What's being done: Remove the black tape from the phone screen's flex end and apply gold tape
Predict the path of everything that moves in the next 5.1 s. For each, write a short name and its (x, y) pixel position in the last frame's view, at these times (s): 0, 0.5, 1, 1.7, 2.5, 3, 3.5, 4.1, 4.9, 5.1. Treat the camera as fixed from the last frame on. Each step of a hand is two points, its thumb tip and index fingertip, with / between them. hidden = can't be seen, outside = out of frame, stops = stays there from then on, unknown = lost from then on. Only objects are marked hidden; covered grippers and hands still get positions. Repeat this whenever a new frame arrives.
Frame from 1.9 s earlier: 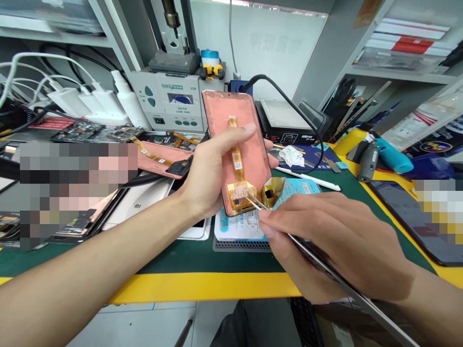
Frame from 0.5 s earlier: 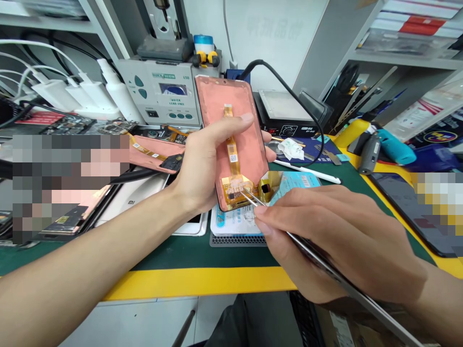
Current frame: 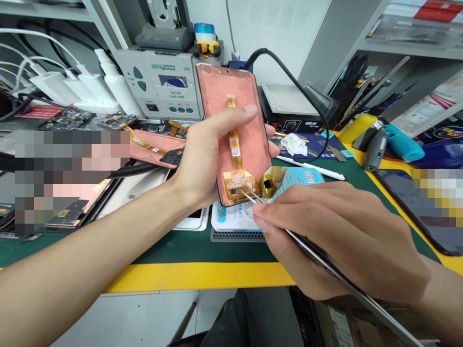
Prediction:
metal tweezers: (324, 262) (325, 265) (327, 265) (333, 262) (325, 281) (295, 269) (295, 271) (340, 237) (351, 197) (352, 205)
left hand: (252, 108)/(274, 130) (252, 108)/(274, 130) (254, 106)/(275, 127) (255, 100)/(272, 125) (259, 103)/(276, 128) (257, 101)/(274, 133) (251, 94)/(273, 131) (236, 87)/(266, 126) (244, 80)/(263, 124) (242, 85)/(262, 122)
right hand: (268, 220)/(264, 223) (268, 221)/(261, 222) (269, 221)/(264, 224) (278, 223)/(273, 228) (277, 222)/(286, 246) (265, 232)/(271, 248) (264, 232)/(263, 245) (262, 210)/(271, 215) (260, 188)/(276, 178) (259, 189)/(270, 182)

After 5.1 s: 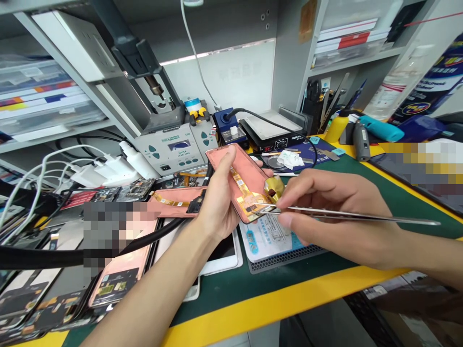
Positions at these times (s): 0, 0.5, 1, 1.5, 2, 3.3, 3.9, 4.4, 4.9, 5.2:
metal tweezers: (347, 215) (341, 225) (340, 228) (358, 231) (383, 115) (330, 157) (297, 166) stops
small piece of gold tape: hidden hidden hidden hidden hidden hidden hidden (319, 136) (310, 147) (302, 158)
left hand: (237, 144)/(260, 162) (240, 146)/(262, 164) (240, 145)/(264, 161) (239, 146)/(263, 160) (241, 152)/(258, 162) (244, 158)/(261, 163) stops
right hand: (278, 219)/(285, 213) (278, 222)/(279, 222) (278, 226)/(277, 227) (290, 220)/(294, 223) (309, 130)/(314, 123) (317, 168)/(304, 162) (307, 171)/(305, 170) (320, 135)/(321, 132) (312, 145)/(312, 143) (312, 136)/(311, 133)

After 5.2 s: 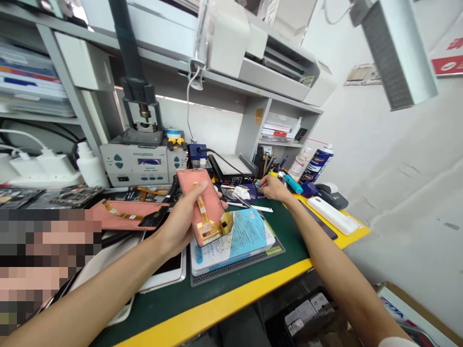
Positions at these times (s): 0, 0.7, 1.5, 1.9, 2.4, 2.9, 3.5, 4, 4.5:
small piece of gold tape: (245, 192) (206, 222) (203, 240) (201, 243) stops
left hand: (210, 184)/(222, 194) (205, 182)/(216, 216) (217, 191)/(216, 228) (216, 191)/(212, 228) (216, 193)/(213, 229) (216, 191)/(209, 230) (217, 192)/(206, 229) (217, 192)/(203, 228) (217, 193)/(205, 231)
right hand: (257, 180)/(256, 178) (215, 222)/(202, 222) (207, 239)/(208, 235) (204, 241)/(206, 240) (205, 240)/(205, 239) (207, 241)/(206, 243) (206, 241)/(207, 243) (211, 241)/(207, 244) (211, 240)/(208, 244)

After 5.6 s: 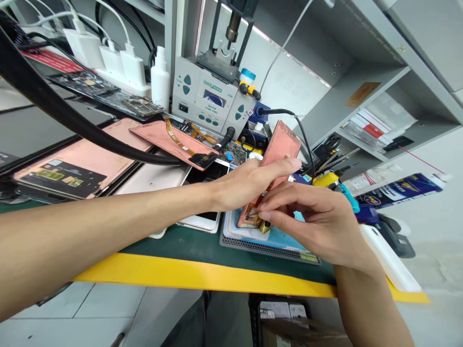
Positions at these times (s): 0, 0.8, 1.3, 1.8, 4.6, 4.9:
left hand: (308, 163)/(269, 199) (307, 160)/(282, 201) (309, 161)/(286, 201) (309, 163)/(290, 196) unknown

